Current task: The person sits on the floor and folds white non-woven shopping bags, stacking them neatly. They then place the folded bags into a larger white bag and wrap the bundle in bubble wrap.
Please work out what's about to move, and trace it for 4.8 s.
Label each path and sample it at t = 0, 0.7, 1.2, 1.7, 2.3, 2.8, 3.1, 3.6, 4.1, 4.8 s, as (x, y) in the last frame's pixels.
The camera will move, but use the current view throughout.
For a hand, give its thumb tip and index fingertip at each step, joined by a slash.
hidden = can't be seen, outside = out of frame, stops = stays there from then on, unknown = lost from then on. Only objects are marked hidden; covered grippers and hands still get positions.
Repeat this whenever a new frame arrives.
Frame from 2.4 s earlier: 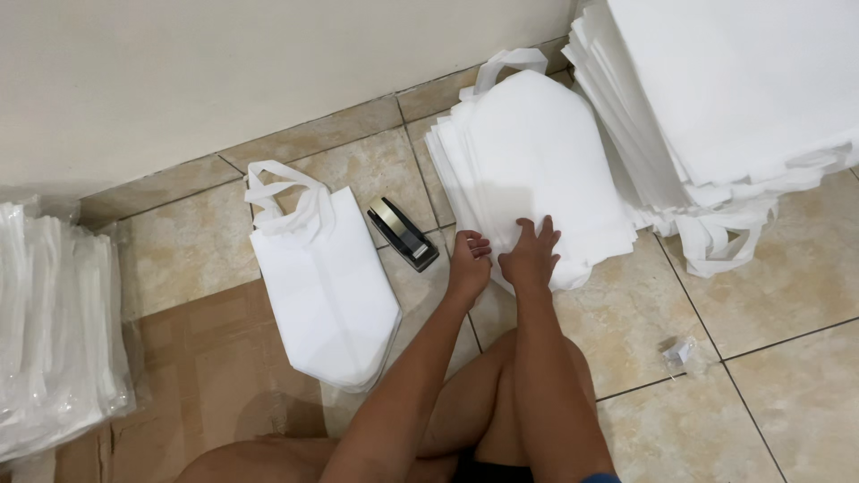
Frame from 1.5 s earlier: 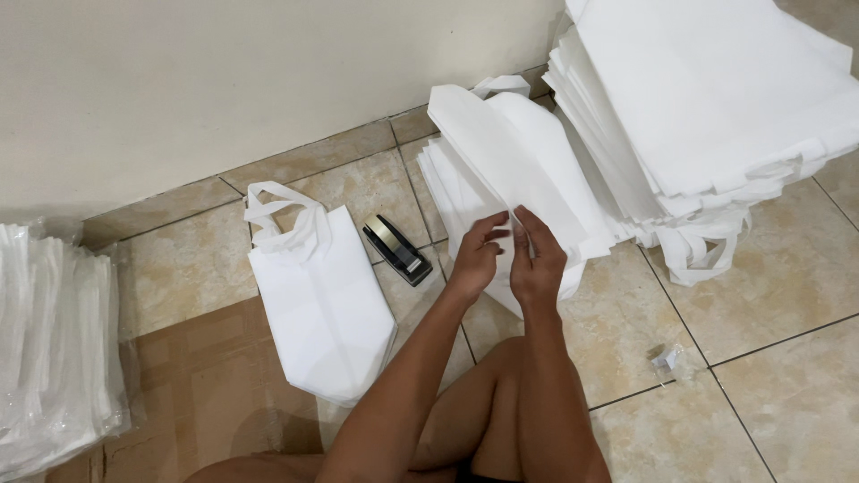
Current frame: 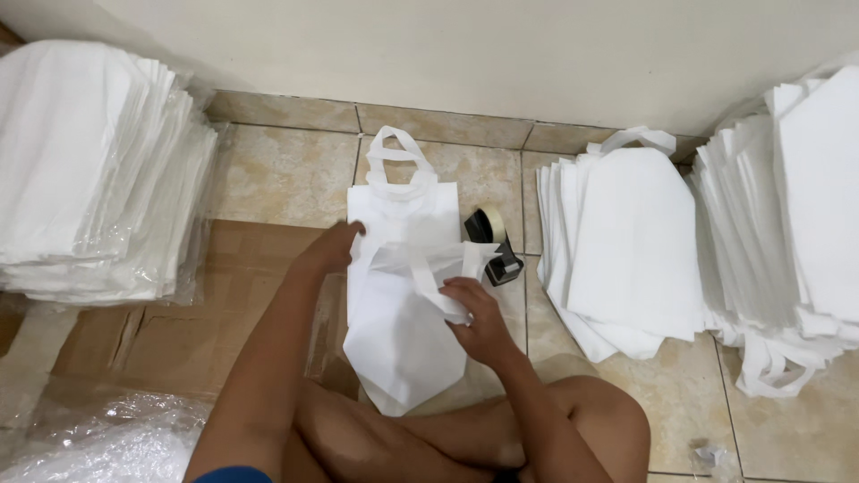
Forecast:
white non-woven bag: (407, 326) (408, 328) (406, 325) (392, 290) (389, 270) (408, 275) (412, 275) (412, 271) (413, 276) (411, 262)
small stack of white bags: (404, 231) (404, 231) (404, 231) (387, 199) (400, 275) (408, 280) (413, 281) (412, 277) (414, 281) (410, 268)
left hand: (344, 258)/(362, 234) (383, 217)/(405, 199) (380, 198)/(390, 191) (383, 167)/(387, 165) (376, 170)/(378, 156) (360, 277)/(341, 259) (364, 298)/(349, 270) (366, 291)/(355, 268) (378, 278)/(372, 255) (570, 310)/(581, 280)
right hand: (444, 310)/(440, 290) (398, 351)/(405, 330) (404, 328)/(415, 317) (398, 236)/(392, 212) (382, 219)/(409, 170) (446, 278)/(468, 263) (448, 276)/(467, 267) (455, 276)/(467, 267) (455, 290)/(462, 271) (577, 312)/(606, 286)

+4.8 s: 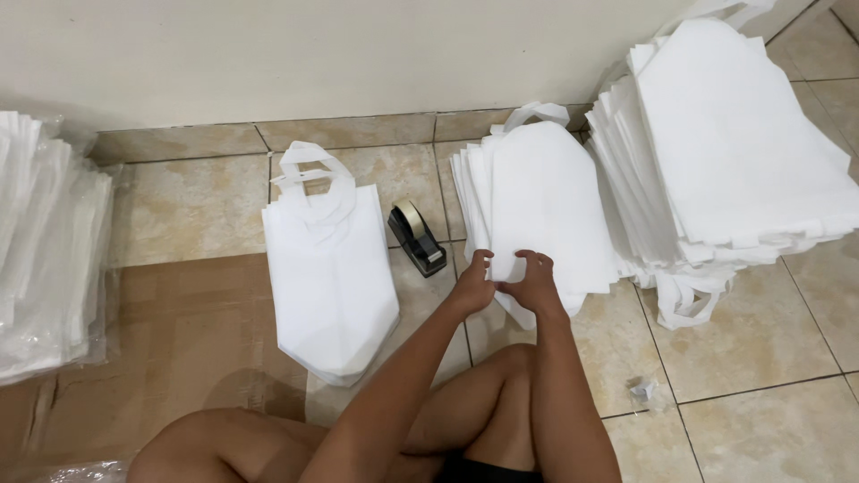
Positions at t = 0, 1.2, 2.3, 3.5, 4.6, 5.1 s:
white non-woven bag: (548, 215) (578, 172) (338, 301) (385, 359) (375, 360) (349, 336)
small stack of white bags: (330, 287) (330, 287) (330, 287) (330, 287) (330, 287) (316, 247)
left hand: (486, 287)/(493, 256) (505, 272)/(513, 240) (283, 296)/(283, 296) (273, 275)/(280, 236) (305, 241)/(325, 225) (293, 183)/(309, 166)
right hand: (495, 287)/(519, 257) (604, 255)/(606, 240) (440, 275)/(430, 267) (397, 317)/(406, 310) (392, 317)/(400, 312) (368, 284)/(380, 287)

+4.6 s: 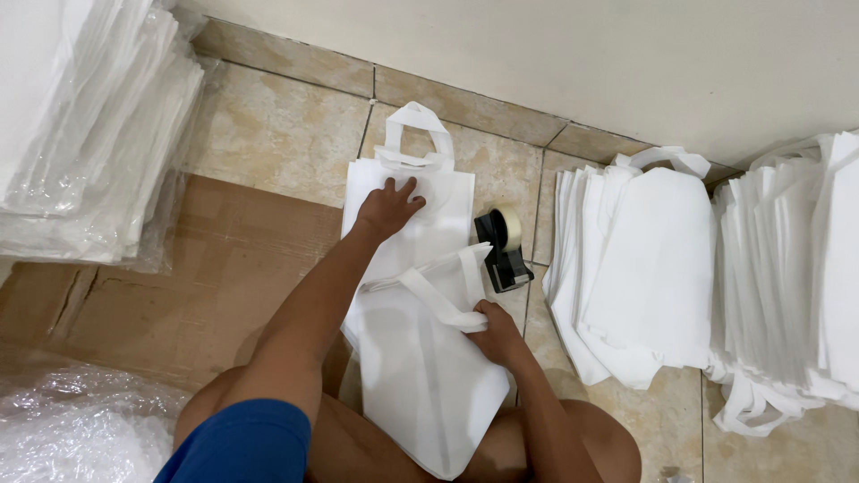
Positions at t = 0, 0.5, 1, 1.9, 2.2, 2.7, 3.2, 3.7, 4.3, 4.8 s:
white non-woven bag: (429, 362) (414, 331) (411, 262) (409, 269) (410, 277) (414, 273) (415, 272) (413, 270) (427, 263) (427, 263)
small stack of white bags: (408, 252) (412, 227) (408, 269) (406, 276) (410, 284) (415, 279) (415, 279) (413, 276) (426, 269) (426, 269)
left hand: (391, 211)/(415, 200) (404, 147)/(426, 133) (403, 161)/(411, 149) (345, 266)/(327, 237) (355, 283)/(341, 247) (354, 276)/(353, 266) (367, 285)/(374, 257) (400, 283)/(394, 264) (409, 292)/(398, 262) (457, 271)/(455, 247)
right hand: (465, 328)/(473, 324) (456, 289)/(468, 296) (457, 248)/(487, 212) (440, 277)/(458, 251) (443, 287)/(466, 253) (444, 284)/(466, 256) (445, 282)/(462, 262) (446, 285)/(458, 267) (530, 327)/(530, 297) (597, 324)/(621, 313)

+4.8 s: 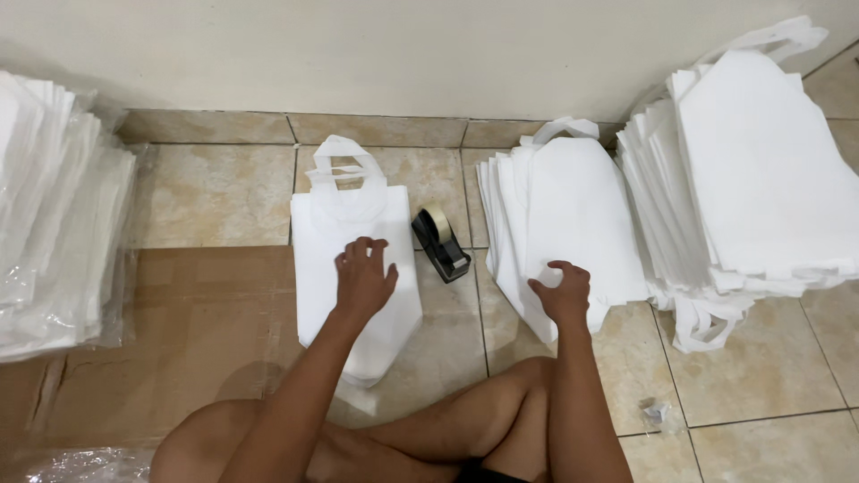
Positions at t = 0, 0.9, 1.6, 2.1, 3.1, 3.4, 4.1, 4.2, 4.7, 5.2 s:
white non-woven bag: (581, 225) (585, 221) (513, 183) (302, 314) (389, 343) (378, 348) (373, 352) (373, 355) (372, 353) (353, 339)
small stack of white bags: (356, 280) (356, 280) (356, 280) (356, 280) (356, 280) (356, 280) (356, 280) (356, 280) (356, 280) (341, 249)
left hand: (390, 267)/(384, 248) (530, 276)/(521, 244) (537, 277)/(549, 228) (441, 313)/(425, 297) (353, 292)/(360, 293) (316, 325)/(318, 304) (326, 263)/(353, 222) (331, 269)/(363, 226) (344, 242)/(360, 221) (334, 195)/(340, 181)
right hand: (531, 284)/(550, 269) (579, 254)/(578, 250) (532, 273)/(577, 272) (485, 325)/(505, 316) (427, 304)/(442, 287) (378, 333)/(384, 308) (375, 357)/(379, 330) (375, 358)/(379, 330) (373, 356)/(373, 327) (355, 295)/(362, 270)

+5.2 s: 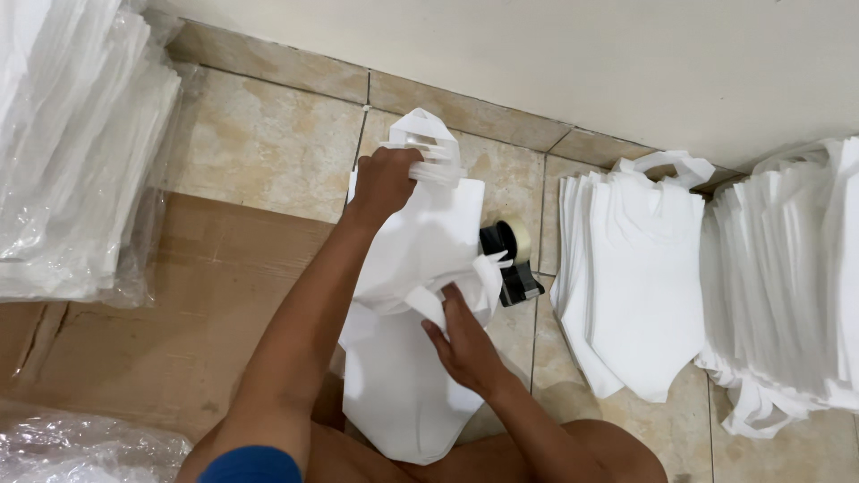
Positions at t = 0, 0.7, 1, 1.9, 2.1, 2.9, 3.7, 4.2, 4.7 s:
white non-woven bag: (409, 362) (411, 284) (406, 278) (409, 282) (409, 287) (418, 301) stops
small stack of white bags: (416, 255) (409, 288) (414, 287) (411, 288) (411, 288) (415, 302) stops
left hand: (406, 178)/(417, 163) (416, 168)/(423, 154) (412, 169)/(419, 156) (412, 246)/(430, 209) (420, 239)/(432, 204) (360, 302)/(347, 274) (354, 242)/(347, 213) (363, 264)/(350, 231) (358, 262)/(345, 230)
right hand: (424, 315)/(434, 283) (396, 205)/(421, 175) (446, 261)/(449, 252) (429, 324)/(464, 278) (430, 326)/(464, 280) (460, 317)/(481, 288) (465, 283)/(484, 253) (460, 285)/(486, 262) (460, 284)/(486, 263)

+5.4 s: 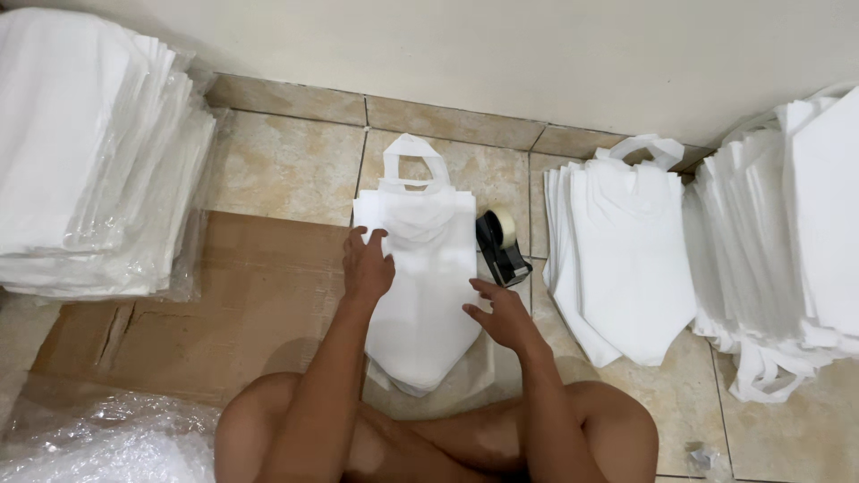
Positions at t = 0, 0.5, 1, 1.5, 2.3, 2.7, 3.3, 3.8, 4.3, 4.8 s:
left hand: (387, 257)/(384, 237) (398, 314)/(402, 290) (365, 199)/(357, 181) (380, 204)/(380, 198) (380, 204)/(379, 200) (379, 205)/(378, 181) (379, 204)/(388, 195) (393, 234)/(394, 229) (406, 237)/(404, 216) (408, 242)/(412, 213)
right hand: (468, 308)/(474, 280) (483, 237)/(481, 225) (452, 227)/(452, 190) (452, 221)/(452, 184) (451, 174)/(434, 153) (414, 204)/(409, 199) (422, 245)/(403, 229) (413, 250)/(400, 230) (579, 262)/(587, 250) (594, 305)/(600, 287)

